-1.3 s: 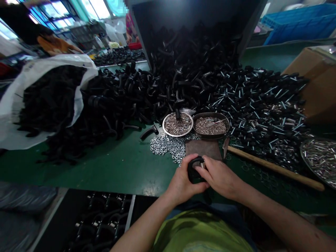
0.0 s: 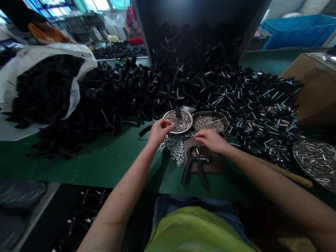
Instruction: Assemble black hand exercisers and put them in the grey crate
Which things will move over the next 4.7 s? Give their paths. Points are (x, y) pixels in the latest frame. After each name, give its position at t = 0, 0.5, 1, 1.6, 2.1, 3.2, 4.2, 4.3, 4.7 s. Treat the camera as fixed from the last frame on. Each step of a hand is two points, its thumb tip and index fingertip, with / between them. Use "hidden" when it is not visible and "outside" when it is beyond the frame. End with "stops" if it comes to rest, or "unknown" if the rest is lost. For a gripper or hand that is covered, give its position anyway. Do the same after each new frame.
wooden-handled hammer: (265, 164) (265, 164) (262, 164) (240, 165) (252, 178) (271, 175) stops
left hand: (174, 126)/(172, 127) (192, 157)/(190, 156) (195, 157)/(198, 158) (193, 165)/(197, 157) (190, 166)/(194, 157) (204, 128)/(203, 127) (195, 134)/(192, 132) (192, 139)/(190, 139) (201, 158)/(201, 157)
right hand: (195, 138)/(193, 140) (195, 148)/(191, 146) (236, 154)/(239, 152) (217, 153)/(211, 144) (226, 167)/(221, 155) (219, 124)/(216, 124) (206, 146)/(204, 147) (205, 146)/(204, 147) (208, 147)/(206, 144)

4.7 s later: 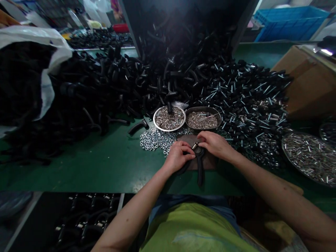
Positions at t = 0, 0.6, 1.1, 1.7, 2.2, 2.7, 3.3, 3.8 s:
black hand exerciser: (194, 160) (196, 159) (197, 159) (196, 160) (197, 160) (165, 162) (113, 169) (113, 169)
wooden-handled hammer: (265, 171) (266, 169) (247, 164) (259, 177) (246, 174) (254, 175) (259, 167) (255, 164)
left hand: (195, 156)/(194, 155) (196, 156)/(195, 155) (196, 156)/(195, 154) (190, 165)/(185, 158) (188, 164)/(186, 164) (161, 164)/(156, 166) (148, 123)/(147, 126) (141, 127)/(137, 124)
right hand: (202, 144)/(199, 141) (235, 155)/(236, 153) (223, 148)/(216, 138) (236, 167)/(226, 155) (220, 161)/(213, 150) (231, 162)/(229, 151) (232, 159)/(231, 153) (253, 134)/(247, 133)

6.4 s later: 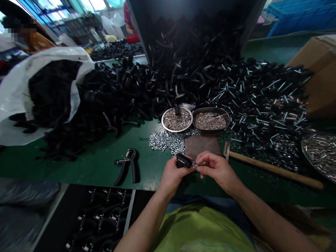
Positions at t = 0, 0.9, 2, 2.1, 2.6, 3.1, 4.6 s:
black curved exerciser handle: (182, 162) (197, 171) (199, 173) (201, 173) (195, 171) (192, 170) (191, 156)
small metal spring: (198, 165) (204, 161) (200, 156) (202, 156) (199, 153) (186, 151) (194, 142)
adjustment screw with black knob: hidden hidden hidden hidden hidden (212, 153) (196, 156)
left hand: (196, 168)/(192, 161) (211, 171)/(204, 169) (195, 152)/(206, 167) (198, 155)/(207, 167) (197, 157)/(203, 167) (189, 153)/(192, 158) (201, 161)/(186, 149)
right hand: (197, 169)/(198, 167) (204, 162)/(199, 162) (202, 160)/(201, 160) (202, 159)/(200, 158) (243, 145)/(239, 142) (223, 158)/(215, 154) (197, 152)/(196, 155)

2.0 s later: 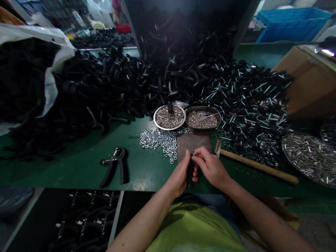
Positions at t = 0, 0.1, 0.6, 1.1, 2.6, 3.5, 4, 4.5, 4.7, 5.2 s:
black curved exerciser handle: (190, 172) (192, 171) (186, 170) (184, 168) (183, 155) (189, 160) (188, 163) (191, 161) (191, 160) (181, 160)
small metal spring: (192, 155) (194, 154) (191, 152) (178, 149) (186, 140) (196, 150) (196, 150) (196, 150) (196, 149) (182, 140)
adjustment screw with black knob: hidden hidden hidden (203, 152) (188, 154) (190, 159) (191, 160) (192, 162) (192, 161) (177, 146)
left hand: (187, 151)/(198, 165) (190, 153)/(198, 165) (189, 155)/(194, 165) (180, 151)/(183, 156) (193, 159)/(178, 148) (193, 168)/(189, 152) (192, 167)/(188, 157) (193, 169)/(193, 150) (195, 169)/(193, 150) (173, 144)/(180, 147)
right hand: (193, 158)/(192, 158) (194, 157)/(191, 157) (232, 143)/(228, 140) (214, 156)/(206, 152) (189, 150)/(188, 153) (182, 127)/(181, 129) (188, 155)/(187, 158) (204, 123)/(205, 124) (205, 122)/(205, 123) (198, 138)/(196, 136)

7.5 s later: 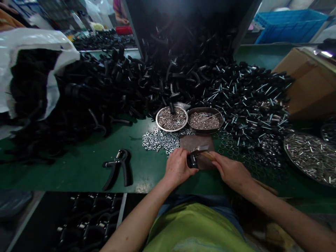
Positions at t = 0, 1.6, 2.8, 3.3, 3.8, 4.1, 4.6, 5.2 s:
wooden-handled hammer: (234, 172) (257, 165) stops
black curved exerciser handle: (192, 162) (209, 170) (196, 187) (194, 191) (203, 180) (201, 184) (201, 177) (198, 170)
black hooked exerciser handle: (122, 122) (120, 122) (182, 166) (179, 170) (183, 171) (183, 172) (189, 163) (183, 162)
small metal spring: hidden (208, 148) (193, 157) (192, 162) (193, 164) (197, 161) (197, 156) (193, 149)
adjustment screw with black knob: (193, 162) hidden (198, 167) (197, 169) (201, 173) (201, 169) (202, 163) (202, 157)
left hand: (196, 171)/(191, 156) (129, 120)/(123, 117) (199, 171)/(181, 147) (197, 174)/(182, 153) (197, 178)/(188, 153) (198, 179)/(187, 155) (203, 174)/(194, 150) (167, 120)/(166, 119)
right hand: (219, 161)/(213, 155) (206, 156)/(204, 155) (201, 163)/(199, 166) (199, 169)/(199, 167) (199, 162)/(195, 171) (193, 166)/(193, 169) (194, 159)/(197, 162) (174, 118)/(175, 118)

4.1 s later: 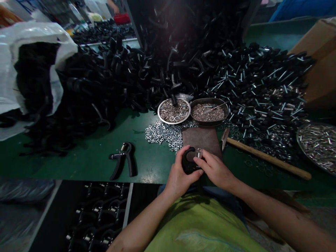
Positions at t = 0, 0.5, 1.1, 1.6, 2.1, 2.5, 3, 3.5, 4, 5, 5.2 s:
wooden-handled hammer: (264, 156) (264, 156) (264, 156) (264, 156) (264, 156) (264, 156) (264, 156) (278, 150) (254, 156) (242, 145) (242, 145)
black curved exerciser handle: (204, 175) (204, 169) (201, 162) (201, 162) (201, 162) (201, 162) (201, 162) (201, 162) (198, 160) (189, 154) (189, 154)
black hooked exerciser handle: (186, 164) (192, 155) (186, 154) (186, 154) (186, 154) (187, 153) (189, 151) (189, 147) (187, 146) (205, 155) (205, 155)
small metal spring: (200, 153) (200, 148) (196, 141) (196, 141) (196, 141) (196, 141) (196, 141) (196, 140) (195, 139) (199, 140) (199, 140)
adjustment screw with black knob: (204, 161) (205, 155) (206, 149) (206, 149) (206, 149) (206, 149) (206, 149) (206, 149) (205, 146) (189, 143) (189, 143)
left hand: (200, 171)/(189, 147) (206, 166)/(197, 142) (169, 112)/(168, 112) (163, 107)/(161, 109) (183, 142)/(182, 143) (190, 146)/(189, 149) (193, 145)/(192, 147) (190, 156)/(196, 147) (188, 157)/(194, 145) (200, 117)/(200, 117) (203, 115)/(201, 111)
right hand: (195, 158)/(196, 161) (197, 151)/(200, 154) (176, 110)/(177, 110) (176, 111)/(176, 111) (181, 111)/(180, 111) (198, 134)/(195, 130) (197, 138)/(195, 134) (241, 145)/(242, 141) (229, 146)/(223, 136) (218, 113)/(218, 111) (220, 109)/(218, 107)

